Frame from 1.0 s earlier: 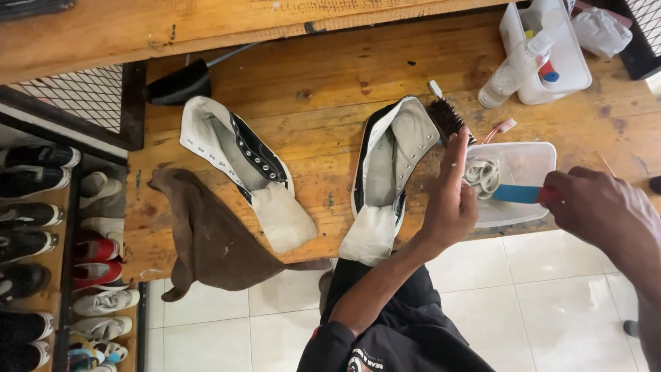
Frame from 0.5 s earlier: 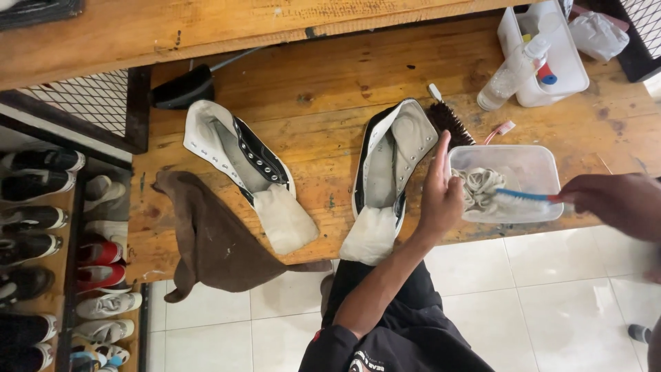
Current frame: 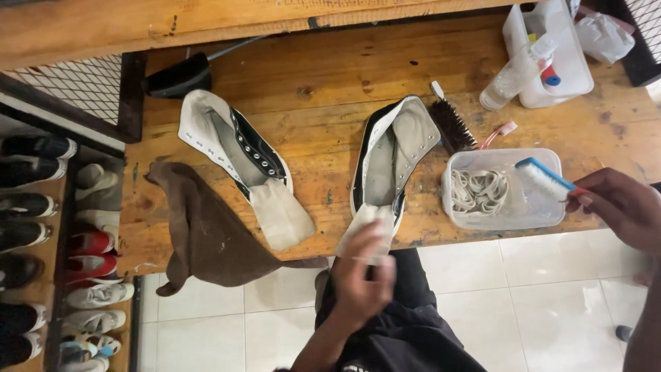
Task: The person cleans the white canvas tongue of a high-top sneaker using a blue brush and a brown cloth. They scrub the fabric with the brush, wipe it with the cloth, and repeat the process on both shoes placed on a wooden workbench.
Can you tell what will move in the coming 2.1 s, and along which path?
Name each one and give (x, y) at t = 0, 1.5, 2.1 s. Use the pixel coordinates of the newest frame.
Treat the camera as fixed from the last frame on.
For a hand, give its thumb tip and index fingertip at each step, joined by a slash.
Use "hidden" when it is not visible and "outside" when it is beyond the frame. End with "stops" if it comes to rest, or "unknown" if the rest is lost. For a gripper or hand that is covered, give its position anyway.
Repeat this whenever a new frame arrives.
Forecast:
blue scrub brush with red handle: (547, 179) (385, 237) (445, 184)
clear plastic tub with white laces: (504, 188) (504, 188) (532, 157)
left hand: (388, 254)/(386, 233) (339, 251)/(352, 224) (351, 258)/(356, 226)
right hand: (582, 196)/(575, 194) (399, 253)/(400, 228) (458, 200)/(463, 182)

